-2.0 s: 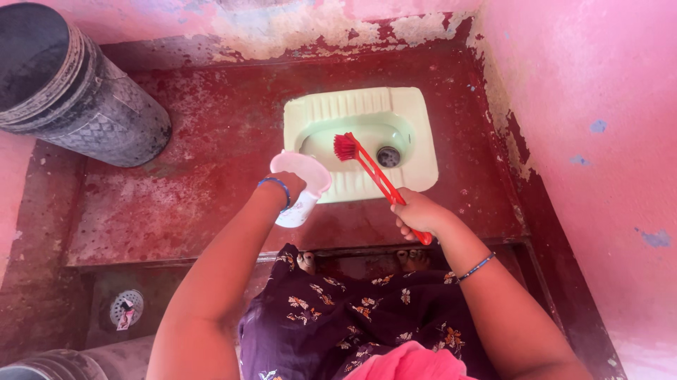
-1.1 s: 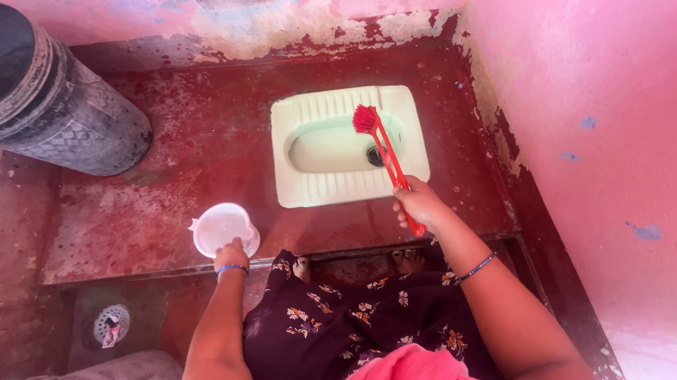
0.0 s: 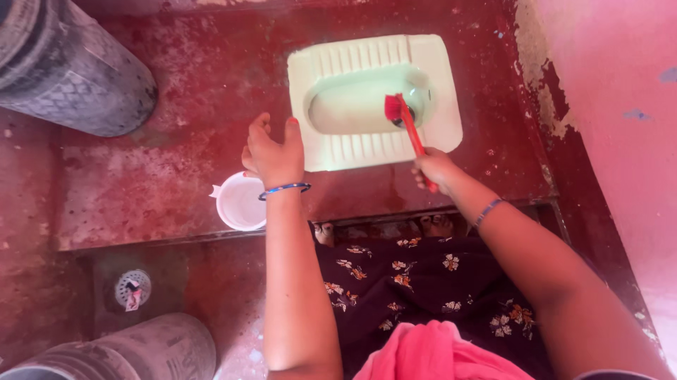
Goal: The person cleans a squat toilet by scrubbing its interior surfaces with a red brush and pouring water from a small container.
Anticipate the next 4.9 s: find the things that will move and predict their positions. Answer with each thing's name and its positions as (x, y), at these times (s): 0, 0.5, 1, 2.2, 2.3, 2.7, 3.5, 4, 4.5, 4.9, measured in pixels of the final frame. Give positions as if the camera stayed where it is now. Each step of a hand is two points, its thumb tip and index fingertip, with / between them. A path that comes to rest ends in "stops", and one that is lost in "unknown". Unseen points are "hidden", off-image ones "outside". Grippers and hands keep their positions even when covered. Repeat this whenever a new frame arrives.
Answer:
red toilet brush: (410, 131) (389, 132) (383, 124) (408, 113) (390, 113) (342, 135) (347, 144) (363, 123) (424, 112) (364, 116)
left hand: (295, 126)/(268, 120) (277, 118)/(253, 113) (280, 123)/(260, 121) (293, 142)/(267, 139) (295, 142)/(269, 139) (297, 142)/(273, 140) (302, 143)/(277, 143) stops
right hand: (417, 164)/(414, 160) (390, 164)/(392, 154) (397, 151)/(397, 145) (400, 136)/(405, 136) (383, 140)/(389, 134) (363, 162)/(361, 147) (364, 177)/(362, 161) (381, 153)/(377, 138) (417, 132)/(413, 131) (356, 148)/(367, 135)

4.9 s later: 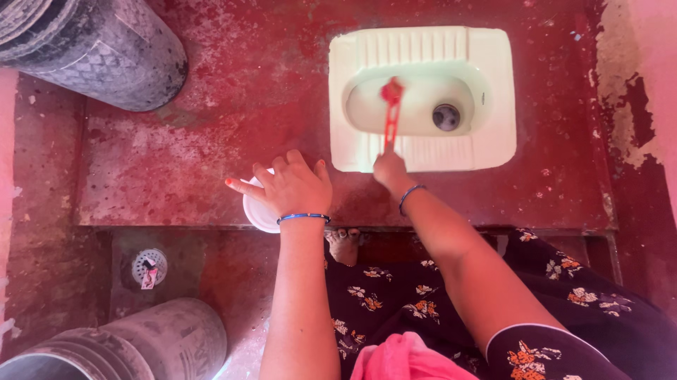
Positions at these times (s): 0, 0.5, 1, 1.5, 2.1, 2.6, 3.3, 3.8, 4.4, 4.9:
red toilet brush: (391, 119) (425, 131) (382, 145) (414, 152) (424, 134) (370, 135) (373, 134) (427, 118) (431, 132) (393, 146)
right hand: (379, 153)/(393, 140) (431, 169)/(436, 153) (404, 176)/(402, 157) (428, 185)/(430, 167) (432, 172)/(433, 156) (386, 168)/(387, 149) (389, 169)/(389, 150) (423, 154)/(428, 137) (453, 170)/(451, 146) (421, 178)/(416, 158)

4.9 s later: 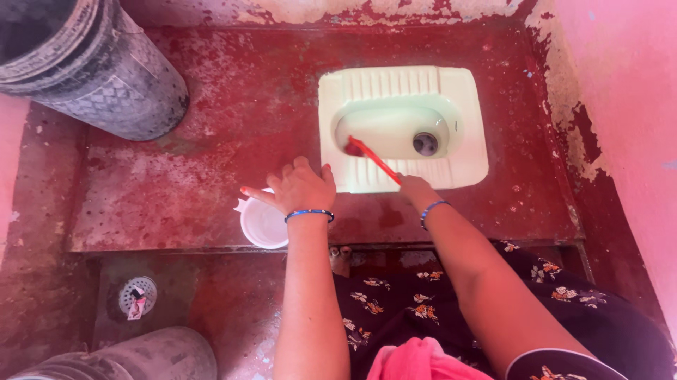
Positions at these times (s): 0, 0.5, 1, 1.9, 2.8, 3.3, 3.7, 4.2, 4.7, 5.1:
red toilet brush: (378, 161) (396, 168) (425, 167) (354, 197) (483, 122) (392, 107) (346, 136) (363, 207) (483, 206) (399, 212)
right hand: (405, 190)/(399, 173) (422, 191)/(413, 178) (447, 186)/(442, 176) (371, 243)/(379, 241) (470, 154)/(473, 164) (389, 140)/(392, 149) (356, 175)/(367, 182) (392, 252)/(404, 246) (464, 246)/(479, 250) (400, 264)/(412, 266)

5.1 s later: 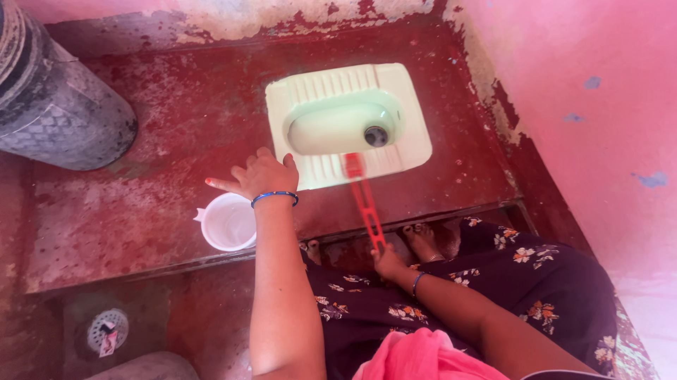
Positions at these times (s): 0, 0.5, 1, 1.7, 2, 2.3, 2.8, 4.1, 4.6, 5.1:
red toilet brush: (366, 203) (344, 200) (415, 159) (444, 90) (474, 75) (469, 70) (439, 149) (460, 76) (453, 80) (391, 96)
left hand: (287, 159)/(263, 158) (287, 158)/(262, 157) (297, 159)/(272, 159) (317, 153)/(296, 157) (312, 158)/(291, 160) (308, 155)/(288, 151) (322, 147)/(300, 143) (236, 135)/(223, 137) (217, 143)/(180, 155) (243, 155)/(212, 175)
right hand: (373, 251)/(386, 252) (378, 237)/(390, 231) (415, 176)/(420, 189) (427, 132)/(423, 133) (446, 119)/(443, 119) (442, 103)/(449, 109) (428, 110)/(432, 116) (445, 119)/(441, 120) (428, 118)/(428, 120) (382, 141)/(385, 143)

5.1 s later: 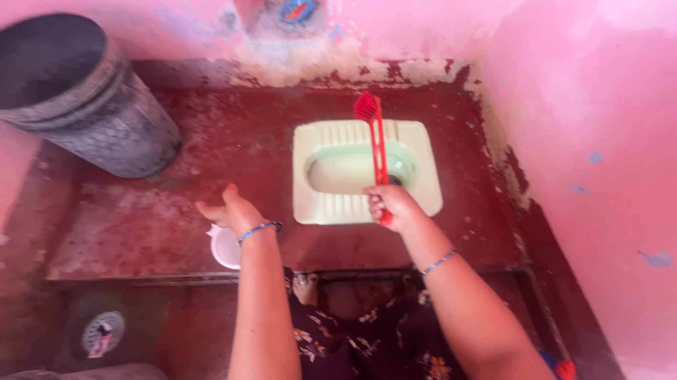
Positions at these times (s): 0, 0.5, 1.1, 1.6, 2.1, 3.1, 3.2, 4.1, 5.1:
red toilet brush: (378, 151) (355, 153) (401, 139) (420, 182) (413, 210) (338, 161) (379, 158) (395, 157) (315, 190)
left hand: (229, 187)/(198, 203) (390, 208)/(368, 184) (403, 218)/(384, 196) (315, 198)/(300, 158) (316, 188)/(306, 148) (307, 200)/(287, 174) (309, 201)/(288, 175) (304, 201)/(283, 179) (303, 199)/(280, 175)
right hand: (367, 191)/(369, 193) (371, 203)/(348, 195) (381, 182)/(383, 185) (414, 207)/(420, 229) (405, 249)/(418, 254) (360, 195)/(370, 187) (383, 194)/(394, 192) (398, 194)/(411, 192) (331, 229)/(339, 226)

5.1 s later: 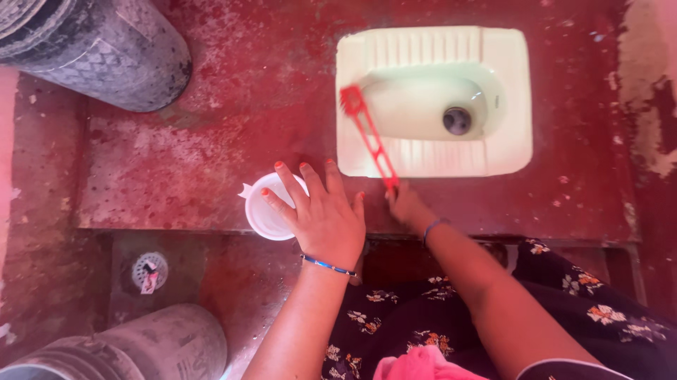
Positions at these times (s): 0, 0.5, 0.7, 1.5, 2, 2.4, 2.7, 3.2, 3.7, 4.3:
red toilet brush: (370, 137) (412, 196) (522, 200) (537, 210) (365, 205) (531, 206) (389, 192) (529, 205) (355, 203) (453, 194)
left hand: (358, 197)/(325, 162) (352, 200)/(316, 171) (347, 210)/(308, 184) (368, 174)/(338, 157) (336, 148)/(310, 137) (334, 150)/(308, 140) (331, 154)/(304, 144) (330, 163)/(286, 137) (322, 166)/(272, 136) (328, 152)/(267, 119)
right hand: (388, 190)/(398, 184) (441, 248)/(455, 239) (501, 247)/(524, 245) (501, 252)/(519, 251) (386, 262)/(398, 256) (481, 229)/(478, 235) (394, 246)/(405, 244) (471, 228)/(469, 235) (381, 250)/(391, 246) (424, 229)/(423, 244)

